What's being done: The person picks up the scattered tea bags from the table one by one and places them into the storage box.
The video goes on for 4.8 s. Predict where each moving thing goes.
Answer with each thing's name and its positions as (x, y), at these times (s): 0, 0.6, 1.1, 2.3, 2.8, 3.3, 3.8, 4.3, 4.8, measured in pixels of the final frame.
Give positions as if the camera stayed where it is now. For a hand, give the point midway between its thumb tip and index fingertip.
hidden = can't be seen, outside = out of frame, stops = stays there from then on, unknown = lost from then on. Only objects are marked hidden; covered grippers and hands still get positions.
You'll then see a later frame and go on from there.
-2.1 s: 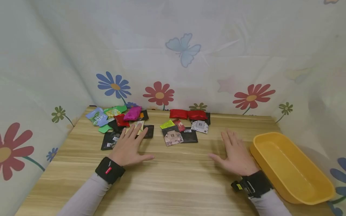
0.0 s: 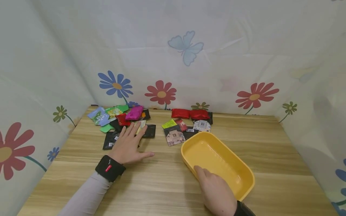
yellow plastic storage box: (217, 165) (199, 181) (199, 181) (190, 181) (183, 177) stops
magenta foil tea packet: (135, 112) (135, 112) (135, 112) (146, 109) (171, 130) (183, 146) (182, 175) stops
right hand: (201, 174) (193, 176) (210, 155) (207, 166) (202, 163) (200, 164) stops

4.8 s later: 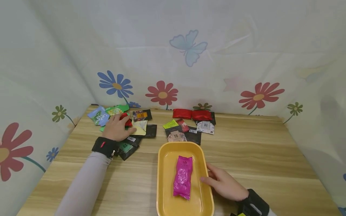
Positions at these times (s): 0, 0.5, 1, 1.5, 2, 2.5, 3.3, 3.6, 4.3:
red foil tea packet: (126, 120) (125, 121) (125, 122) (147, 123) (175, 147) (179, 159) stops
left hand: (137, 121) (132, 124) (128, 123) (151, 123) (182, 149) (173, 138) (118, 115) (115, 119) (109, 121)

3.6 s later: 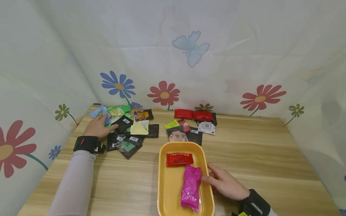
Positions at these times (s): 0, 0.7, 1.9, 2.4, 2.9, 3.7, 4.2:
blue LeTea pouch: (101, 113) (100, 114) (102, 118) (114, 125) (112, 127) (152, 128) (186, 157)
left hand: (117, 118) (111, 120) (115, 121) (117, 125) (112, 128) (154, 129) (188, 155)

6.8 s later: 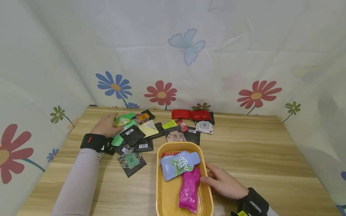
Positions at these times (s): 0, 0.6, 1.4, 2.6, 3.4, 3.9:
green LeTea pouch with yellow flowers: (124, 120) (122, 121) (123, 121) (122, 120) (159, 127) (184, 163)
left hand: (125, 119) (123, 120) (125, 121) (124, 120) (161, 129) (188, 156)

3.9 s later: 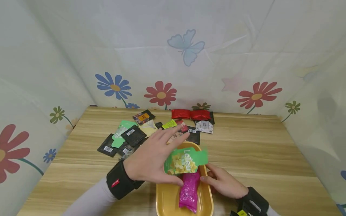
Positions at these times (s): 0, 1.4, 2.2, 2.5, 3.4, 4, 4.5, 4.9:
green LeTea pouch with yellow flowers: (184, 161) (180, 173) stops
pale yellow LeTea pouch: (149, 127) (154, 130) (153, 136) (156, 137) (178, 145) (180, 166) stops
left hand: (188, 154) (160, 136) (156, 135) (156, 136) (174, 147) (181, 150) (146, 125) (137, 131)

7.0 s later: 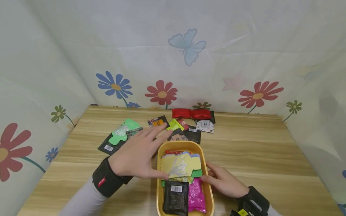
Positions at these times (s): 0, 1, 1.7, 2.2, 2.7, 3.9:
black tea sachet with green label: (135, 132) (137, 135) (134, 133) (130, 132) (131, 133) (178, 184)
left hand: (174, 150) (142, 134) (137, 132) (133, 131) (134, 131) (182, 183)

